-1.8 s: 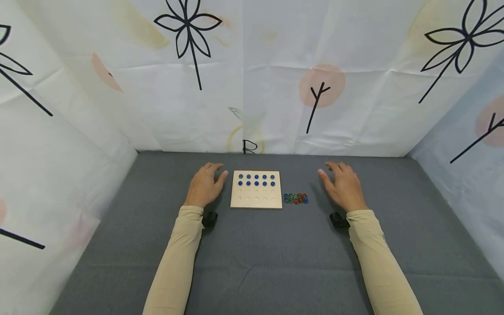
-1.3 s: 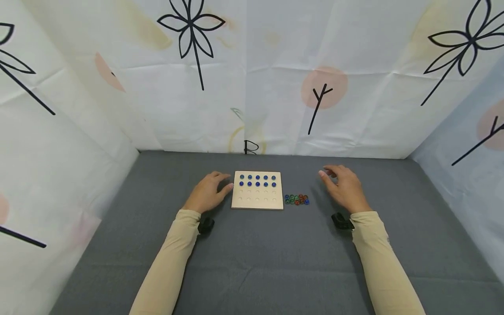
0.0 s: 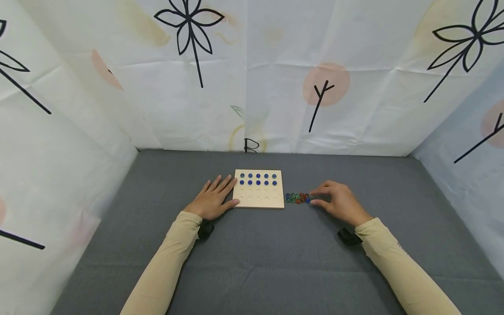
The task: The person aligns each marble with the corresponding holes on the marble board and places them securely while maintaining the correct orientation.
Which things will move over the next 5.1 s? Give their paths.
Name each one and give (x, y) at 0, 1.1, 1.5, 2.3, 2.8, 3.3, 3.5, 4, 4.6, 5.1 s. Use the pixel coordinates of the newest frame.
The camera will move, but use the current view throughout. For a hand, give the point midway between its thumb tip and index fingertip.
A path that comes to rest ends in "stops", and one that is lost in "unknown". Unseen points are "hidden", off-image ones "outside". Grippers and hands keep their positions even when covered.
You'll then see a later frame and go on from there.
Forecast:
blue glass marble: (308, 200) (308, 200) (308, 199) (308, 198) (299, 193) (281, 191) (275, 191) (258, 190) (244, 190) (243, 189)
right hand: (311, 200) (309, 203) (308, 202) (308, 201) (298, 195) (279, 194) (273, 193) (256, 191) (241, 190) (239, 189)

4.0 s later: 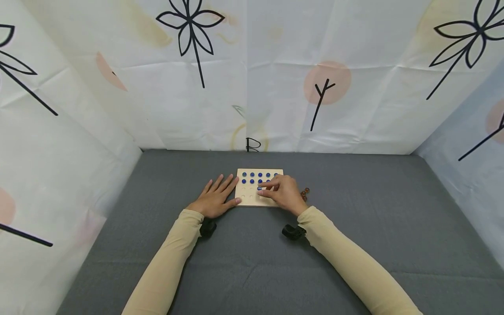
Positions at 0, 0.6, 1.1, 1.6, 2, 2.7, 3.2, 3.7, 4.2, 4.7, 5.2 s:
blue glass marble: (260, 189) (246, 189) stops
right hand: (257, 190) (243, 189) (241, 188) (241, 188) (241, 188) (241, 188) (242, 188) (250, 189) (269, 185) (290, 184) (304, 184)

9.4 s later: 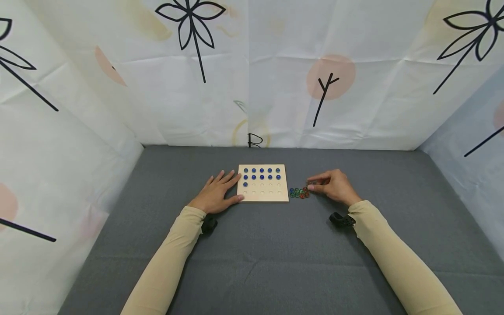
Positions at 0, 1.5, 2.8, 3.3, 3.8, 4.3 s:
red glass marble: (310, 183) (270, 183) (257, 182) stops
right hand: (308, 186) (267, 185) (254, 183) stops

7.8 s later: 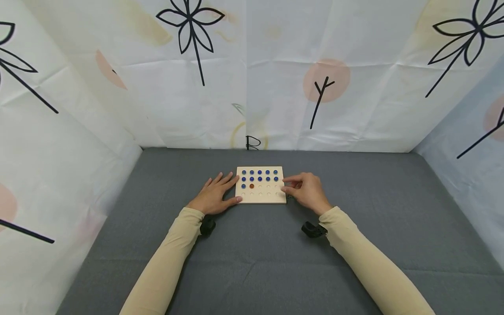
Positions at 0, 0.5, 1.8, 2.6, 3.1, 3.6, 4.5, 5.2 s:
red glass marble: hidden hidden (304, 196) (303, 195) (295, 191) (282, 188) (264, 185) (260, 185)
right hand: (282, 186) (295, 191) (303, 197) (303, 196) (293, 194) (279, 191) (261, 186) (257, 186)

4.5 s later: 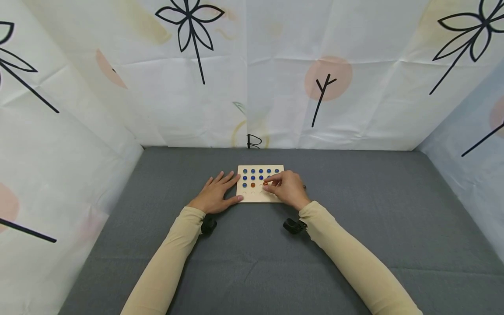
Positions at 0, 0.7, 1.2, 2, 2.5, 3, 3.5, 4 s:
right hand: (262, 185) (258, 185) (258, 185) (258, 186) (260, 186) (266, 185) (277, 186) (288, 186)

